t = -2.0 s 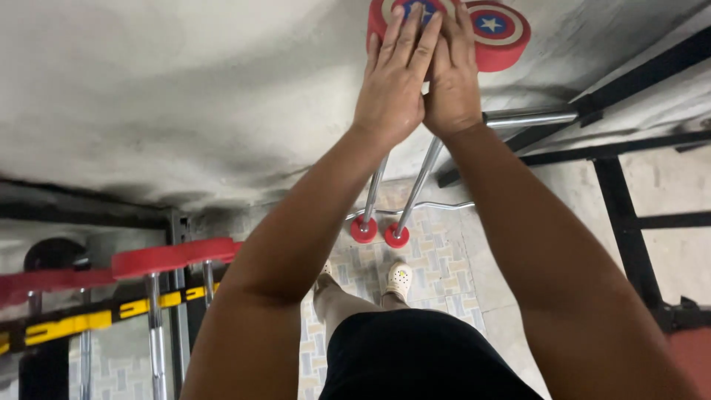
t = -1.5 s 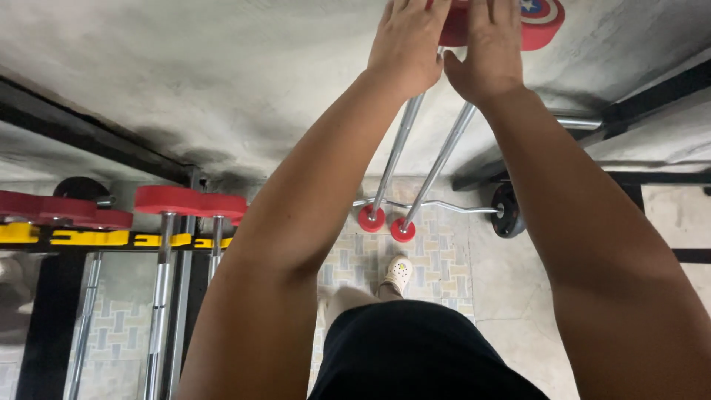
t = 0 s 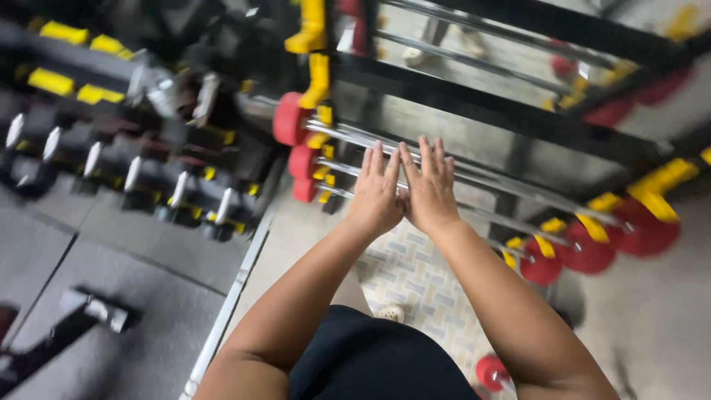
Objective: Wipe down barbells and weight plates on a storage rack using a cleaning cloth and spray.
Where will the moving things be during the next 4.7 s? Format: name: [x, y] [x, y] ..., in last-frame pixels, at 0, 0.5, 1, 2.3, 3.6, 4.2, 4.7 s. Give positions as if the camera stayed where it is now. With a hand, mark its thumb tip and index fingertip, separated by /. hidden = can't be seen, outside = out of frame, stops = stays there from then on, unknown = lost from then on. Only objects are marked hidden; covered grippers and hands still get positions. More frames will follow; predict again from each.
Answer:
pale gray spray bottle: [161, 93] [161, 93] [161, 81] [272, 115] [376, 124] [352, 115] [357, 126]
dark brown cleaning cloth: [189, 93] [189, 93] [189, 93] [358, 90] [485, 99] [402, 80] [435, 90]
left hand: [401, 194]/[398, 149] [224, 135]/[198, 98] [166, 80]/[133, 66] [273, 98]/[272, 63] [391, 104]/[390, 89] [367, 83]/[358, 81] [370, 104]/[362, 93]
right hand: [407, 192]/[404, 144] [229, 134]/[205, 94] [186, 94]/[182, 77] [373, 73]/[386, 61] [463, 109]/[478, 79] [382, 99]/[382, 61] [403, 106]/[416, 73]

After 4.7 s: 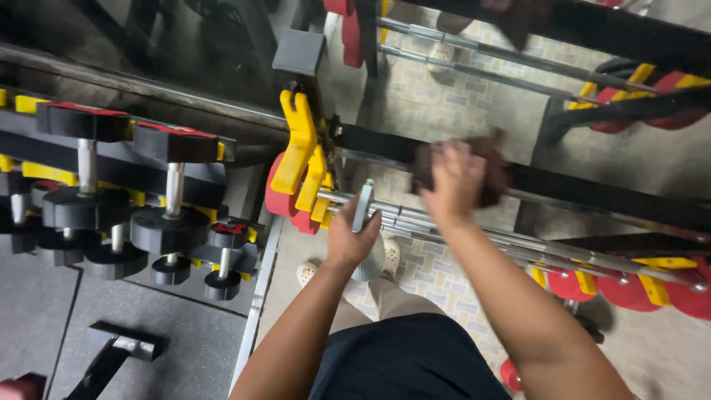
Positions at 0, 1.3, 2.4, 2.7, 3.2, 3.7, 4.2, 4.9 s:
pale gray spray bottle: [364, 231] [457, 240] [580, 281] [516, 295] [393, 281] [335, 270] [347, 242] [348, 233]
dark brown cleaning cloth: [461, 170] [526, 175] outside [644, 269] [451, 216] [350, 200] [385, 187] [365, 194]
left hand: [379, 216]/[366, 196] [483, 231]/[480, 208] [607, 273]/[598, 255] [534, 282]/[530, 255] [405, 268]/[393, 248] [341, 253]/[331, 238] [355, 224]/[343, 211] [352, 221]/[347, 212]
right hand: [419, 191]/[435, 150] [484, 189]/[507, 157] [696, 253]/outside [623, 280]/[650, 261] [436, 240]/[435, 215] [345, 214]/[333, 197] [390, 203]/[392, 178] [370, 201]/[367, 182]

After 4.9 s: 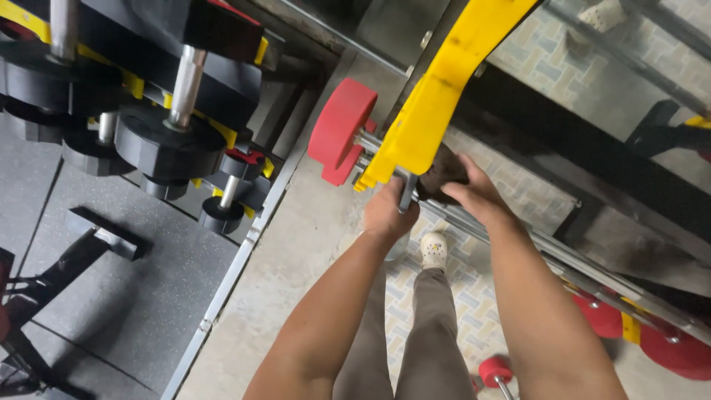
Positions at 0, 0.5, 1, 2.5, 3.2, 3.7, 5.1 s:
pale gray spray bottle: [402, 217] [377, 244] [396, 272] [624, 363] [638, 365] [564, 335] [422, 266]
dark brown cleaning cloth: [441, 174] [433, 175] [449, 191] outside outside [599, 270] [491, 210]
left hand: [413, 204]/[408, 189] [388, 230]/[376, 204] [412, 258]/[399, 228] [651, 358]/[641, 326] [666, 363]/[653, 328] [585, 316]/[567, 291] [437, 246]/[429, 220]
right hand: [446, 187]/[446, 157] [400, 187]/[398, 156] [420, 196]/[436, 175] [707, 366]/outside outside [567, 281]/[587, 249] [481, 233]/[479, 191]

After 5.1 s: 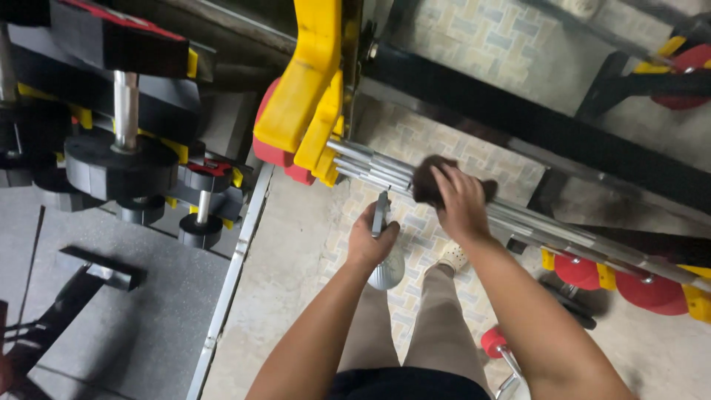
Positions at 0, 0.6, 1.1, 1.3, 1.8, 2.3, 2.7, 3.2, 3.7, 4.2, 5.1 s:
pale gray spray bottle: [384, 247] [342, 231] [339, 231] [342, 222] [346, 227] [344, 230] [340, 235] [332, 240] [326, 221] [331, 218] [396, 247]
dark brown cleaning cloth: [444, 183] [369, 157] [383, 162] [366, 173] [381, 165] [380, 159] [383, 153] [374, 165] [377, 161] [399, 172] [511, 208]
left hand: [395, 225]/[385, 202] [351, 215]/[341, 194] [349, 214]/[336, 192] [351, 205]/[341, 181] [354, 209]/[343, 184] [356, 220]/[344, 198] [346, 214]/[335, 195] [341, 218]/[331, 193] [341, 206]/[337, 178] [345, 201]/[342, 178] [417, 235]/[413, 210]
right hand: [439, 207]/[429, 167] [329, 163]/[345, 137] [343, 167]/[351, 141] [343, 164]/[359, 159] [342, 165]/[349, 137] [368, 185]/[356, 158] [362, 175]/[363, 151] [340, 177]/[357, 140] [343, 166]/[361, 139] [371, 164]/[392, 156] [481, 213]/[503, 189]

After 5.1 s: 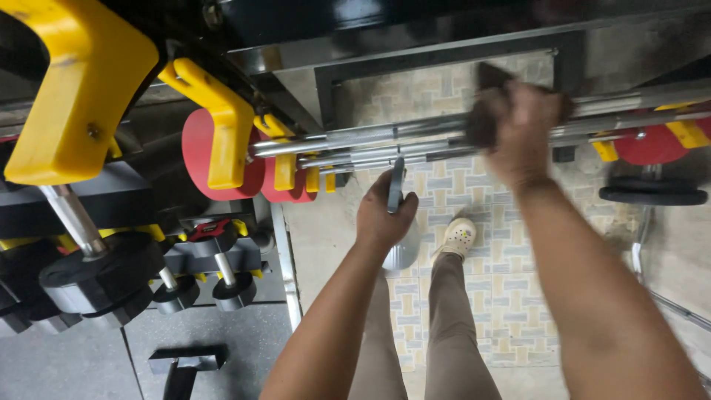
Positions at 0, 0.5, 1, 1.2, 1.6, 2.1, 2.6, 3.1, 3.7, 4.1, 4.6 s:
pale gray spray bottle: [399, 220] [457, 217] [511, 214] [494, 219] [473, 224] [465, 231] [433, 219] [460, 202] [502, 194] [568, 199] [665, 172]
dark brown cleaning cloth: [511, 109] [482, 113] [583, 91] [507, 108] [477, 107] [555, 139] [489, 116] [494, 107] [539, 100] [707, 85] [706, 86]
left hand: [413, 195]/[398, 171] [471, 194]/[450, 167] [526, 187]/[498, 160] [507, 192]/[482, 171] [481, 197]/[455, 176] [477, 204]/[452, 178] [446, 196]/[424, 171] [475, 181]/[454, 152] [522, 175]/[502, 144] [591, 176]/[570, 144] [693, 151]/[661, 119]
right hand: [482, 134]/[489, 93] [461, 145]/[462, 107] [537, 118]/[591, 69] [490, 171]/[494, 115] [473, 133]/[469, 99] [556, 154]/[585, 107] [461, 132]/[463, 90] [471, 136]/[470, 103] [520, 127]/[521, 99] [677, 108]/[695, 55] [678, 91]/[676, 56]

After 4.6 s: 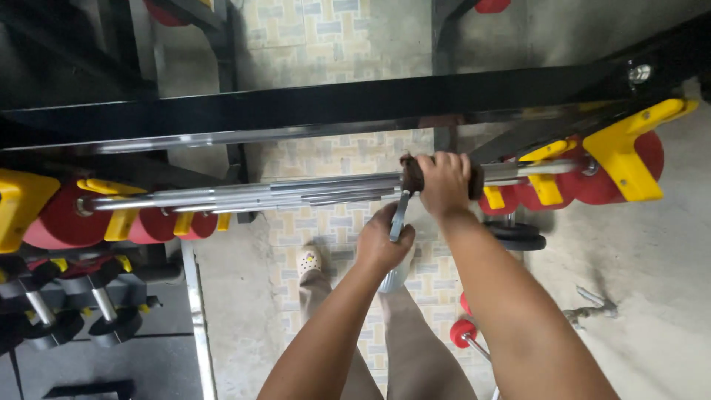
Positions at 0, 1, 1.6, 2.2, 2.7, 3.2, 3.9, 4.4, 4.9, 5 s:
pale gray spray bottle: [396, 242] [459, 244] [508, 259] [508, 234] [533, 240] [572, 227] [644, 214] [639, 207] [654, 210] [637, 212]
dark brown cleaning cloth: [440, 176] [522, 177] [571, 187] [543, 210] [631, 233] [611, 204] [627, 127] [659, 149] [661, 182] [676, 169]
left hand: [408, 228]/[399, 201] [474, 230]/[463, 200] [530, 244]/[525, 214] [536, 228]/[532, 200] [558, 239]/[561, 212] [585, 216]/[591, 187] [641, 204]/[659, 157] [635, 208]/[649, 158] [639, 205]/[675, 151] [634, 211]/[645, 153]
right hand: [424, 177]/[420, 152] [508, 203]/[497, 168] [568, 190]/[594, 158] [550, 189]/[555, 186] [618, 242]/[637, 239] [618, 206]/[611, 197] [628, 137]/[622, 125] [658, 166]/[654, 146] [659, 197]/[668, 181] [650, 204]/[667, 168]

